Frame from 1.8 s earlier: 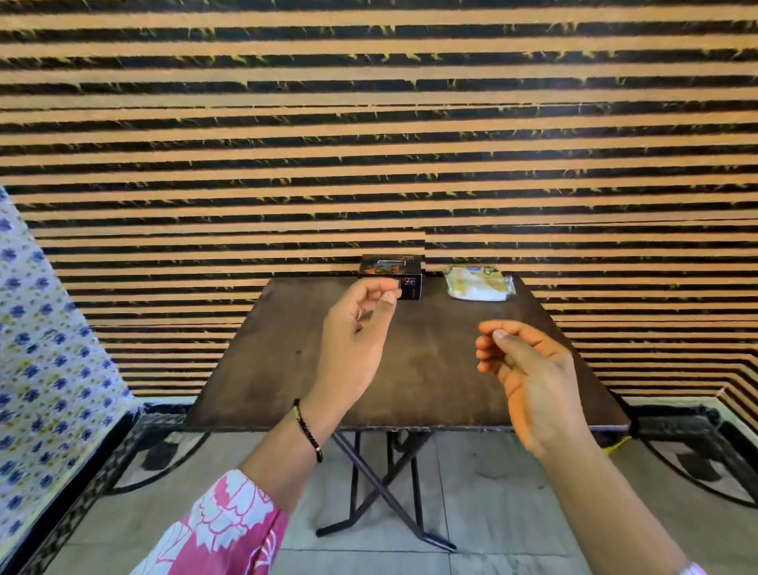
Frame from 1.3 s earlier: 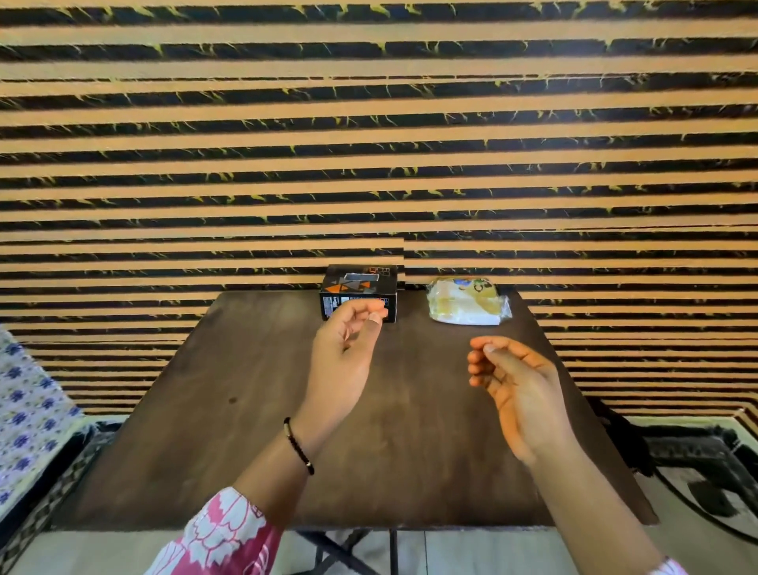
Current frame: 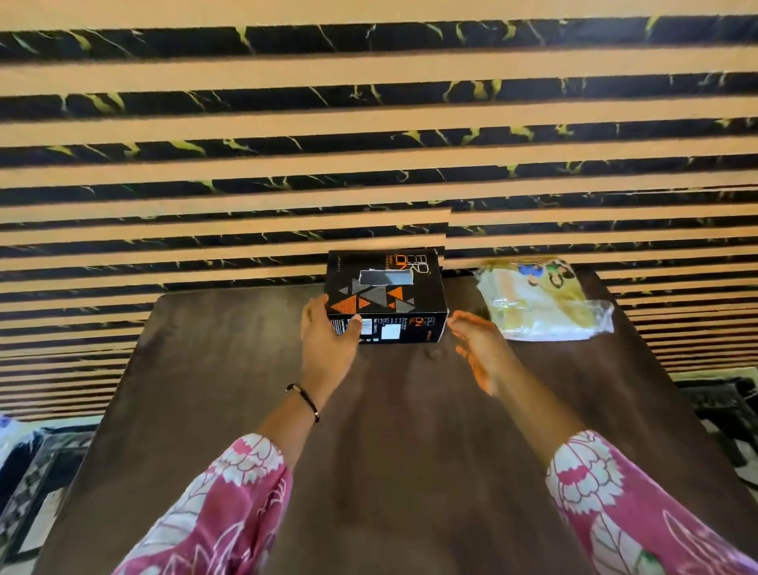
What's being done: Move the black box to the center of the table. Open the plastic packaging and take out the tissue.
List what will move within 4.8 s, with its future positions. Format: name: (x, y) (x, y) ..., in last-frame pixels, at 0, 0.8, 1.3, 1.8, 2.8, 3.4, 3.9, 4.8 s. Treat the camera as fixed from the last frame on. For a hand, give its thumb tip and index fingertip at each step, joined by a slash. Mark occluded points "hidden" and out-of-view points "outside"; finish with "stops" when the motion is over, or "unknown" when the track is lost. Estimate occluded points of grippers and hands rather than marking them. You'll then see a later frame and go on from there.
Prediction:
black cardboard box: (386, 296) (387, 400) (388, 411) (380, 410) stops
printed plastic tissue packaging: (541, 301) (541, 301) (541, 301) (538, 300) (555, 396) (570, 459) (557, 460) (558, 461)
stack of white tissues with orange border: (539, 307) (539, 307) (539, 307) (537, 305) (559, 406) (588, 480) (582, 485) (600, 500)
left hand: (359, 318)/(338, 298) (350, 461)/(323, 429) (451, 408)/(412, 363) (546, 350)/(523, 308) (566, 477)/(547, 418) (599, 544)/(576, 456) (601, 542)/(580, 465) (609, 543)/(577, 458)
right hand: (446, 320)/(442, 313) (473, 469)/(464, 434) (556, 440)/(542, 417) (580, 345)/(582, 320) (631, 468)/(611, 411) (615, 519)/(615, 462) (612, 490)/(616, 482) (626, 513)/(626, 509)

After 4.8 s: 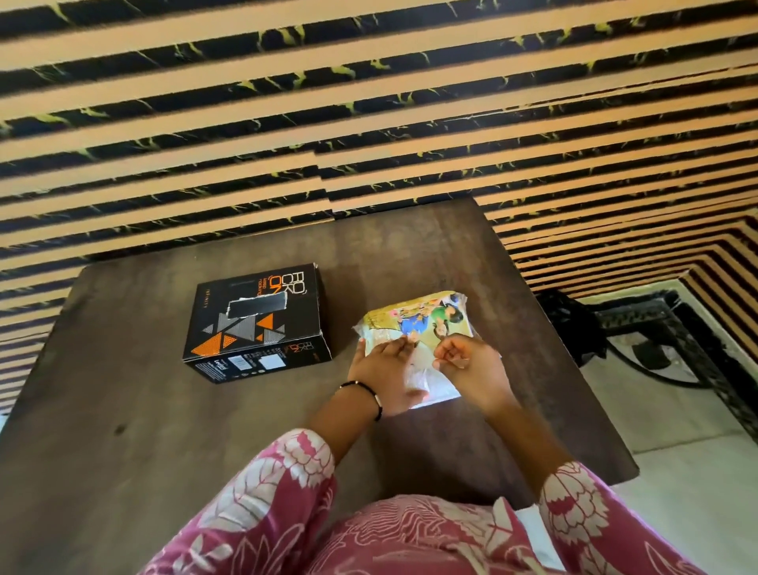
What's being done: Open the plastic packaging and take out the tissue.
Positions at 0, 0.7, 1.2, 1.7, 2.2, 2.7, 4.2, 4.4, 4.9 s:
printed plastic tissue packaging: (416, 346) (424, 355) (430, 348) (439, 338) (440, 331) (447, 326) (469, 369) (430, 364) (400, 394)
stack of white tissues with orange border: (418, 357) (421, 342) (437, 344) (437, 344) (446, 335) (459, 332) (464, 373) (466, 365) (484, 375)
left hand: (427, 387)/(414, 335) (443, 379)/(413, 326) (427, 377)/(429, 377) (446, 335)/(452, 337) (455, 337)/(461, 340) (464, 315)/(470, 320) (388, 339)/(407, 352) (352, 358)/(369, 370) (408, 396)/(405, 344)
right hand: (436, 362)/(434, 358) (460, 455)/(445, 439) (449, 426)/(436, 409) (452, 386)/(454, 372) (454, 379)/(450, 374) (460, 372)/(465, 358) (473, 360)/(470, 365) (486, 361)/(472, 351) (507, 372)/(486, 363)

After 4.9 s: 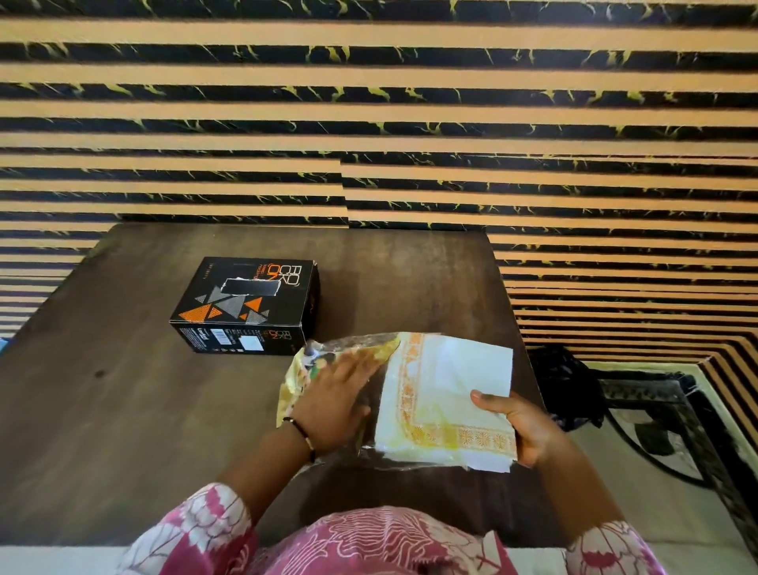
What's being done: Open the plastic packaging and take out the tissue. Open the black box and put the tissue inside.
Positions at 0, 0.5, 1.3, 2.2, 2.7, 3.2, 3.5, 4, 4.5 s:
black cardboard box: (248, 305) (248, 305) (248, 305) (248, 305) (246, 300) (265, 309) (266, 311) (230, 368) (230, 370)
printed plastic tissue packaging: (355, 397) (311, 419) (192, 424) (27, 402) (50, 375) (51, 382) stops
stack of white tissues with orange border: (447, 401) (467, 371) (417, 376) stops
left hand: (368, 405)/(377, 354) (273, 425)/(276, 388) (220, 453)/(214, 405) (77, 440)/(94, 423) (131, 394)/(117, 372) (246, 326)/(248, 293) (258, 346)/(257, 291) (235, 411)/(233, 348) (266, 365)/(264, 312)
right hand: (468, 402)/(453, 391) (483, 380)/(470, 371) (335, 417)/(329, 435) (145, 403)/(140, 378) (234, 332)/(247, 291) (274, 379)/(263, 327) (281, 362)/(273, 334) (296, 327)/(299, 296) (305, 317)/(297, 318)

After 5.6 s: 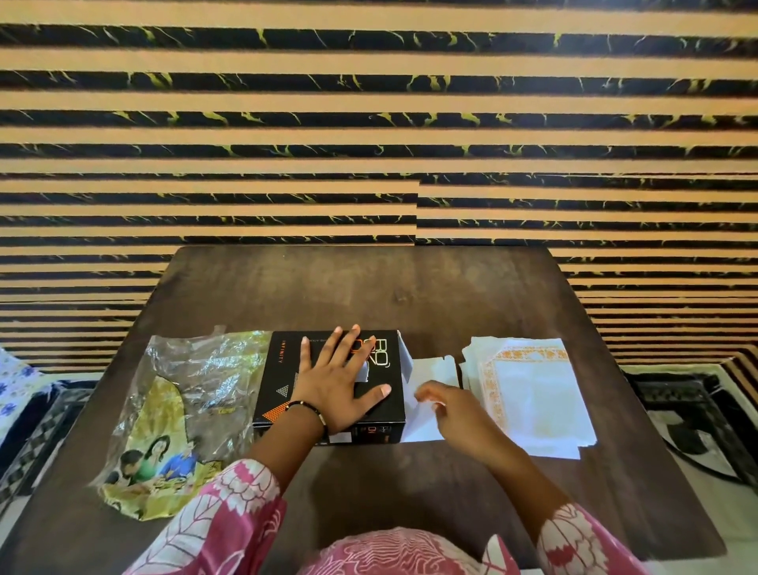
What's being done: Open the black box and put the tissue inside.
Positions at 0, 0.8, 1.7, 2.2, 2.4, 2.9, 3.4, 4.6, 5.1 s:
black cardboard box: (332, 385) (328, 385) (330, 381) (332, 385) (336, 386) (340, 390) (347, 397) (357, 401) (357, 401)
stack of white tissues with orange border: (528, 395) (528, 395) (528, 395) (528, 395) (528, 395) (523, 392) (521, 395) (485, 380) (486, 363)
left hand: (389, 382)/(372, 331) (390, 432)/(379, 343) (392, 434)/(382, 343) (392, 436)/(382, 343) (391, 434)/(380, 342) (394, 436)/(381, 344) (408, 434)/(386, 351) unknown
right hand: (433, 403)/(412, 394) (417, 420)/(405, 427) (392, 356)/(382, 338) (450, 364)/(454, 331) (479, 412)/(507, 359) (499, 429)/(505, 379) (485, 453)/(495, 395) (545, 346)/(528, 329) (557, 367)/(508, 377)

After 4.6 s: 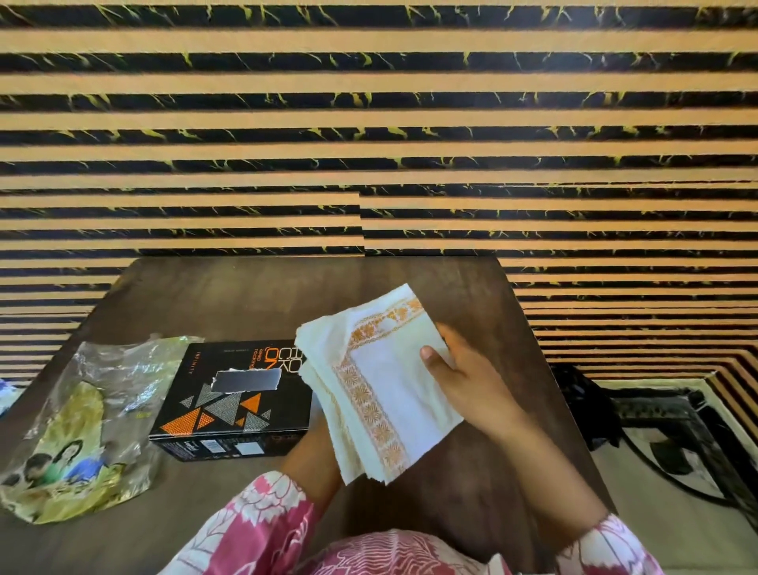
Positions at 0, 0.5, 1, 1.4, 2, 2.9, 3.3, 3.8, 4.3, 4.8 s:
stack of white tissues with orange border: (379, 379) (379, 360) (438, 383) (436, 401) (420, 412) (378, 407) (372, 398) (365, 420) (366, 402) (365, 419)
right hand: (423, 342)/(417, 327) (432, 363)/(392, 374) (460, 365)/(469, 342) (461, 410)/(460, 370) (453, 416)/(443, 402) (418, 402)/(406, 399) (407, 393)/(395, 390) (398, 428)/(394, 392) (398, 398)/(389, 383) (385, 420)/(388, 387)

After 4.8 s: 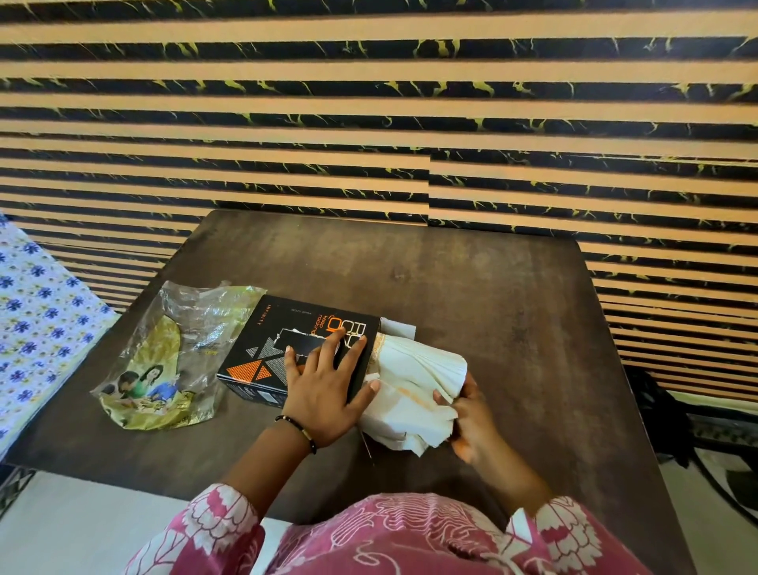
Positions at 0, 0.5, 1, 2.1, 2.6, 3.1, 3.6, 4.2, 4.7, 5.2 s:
black cardboard box: (301, 354) (298, 358) (298, 358) (289, 351) (276, 348) (281, 350) (277, 345) (286, 350) (280, 348) (278, 346)
stack of white tissues with orange border: (412, 391) (411, 390) (399, 379) (324, 352) (322, 351) (301, 348) stops
left hand: (377, 379)/(360, 333) (372, 392)/(362, 333) (371, 387)/(361, 326) (301, 342)/(293, 306) (294, 341)/(293, 307) (362, 390)/(377, 323) (373, 383)/(383, 319) (372, 383)/(390, 337) (371, 380)/(386, 325) (358, 352)/(375, 311)
right hand: (432, 396)/(439, 363) (429, 389)/(435, 365) (408, 365)/(416, 357) (386, 388)/(384, 384) (370, 386)/(356, 379) (389, 401)/(409, 387) (408, 354)/(418, 318) (423, 376)/(421, 356) (386, 357)/(390, 350) (371, 376)/(380, 338)

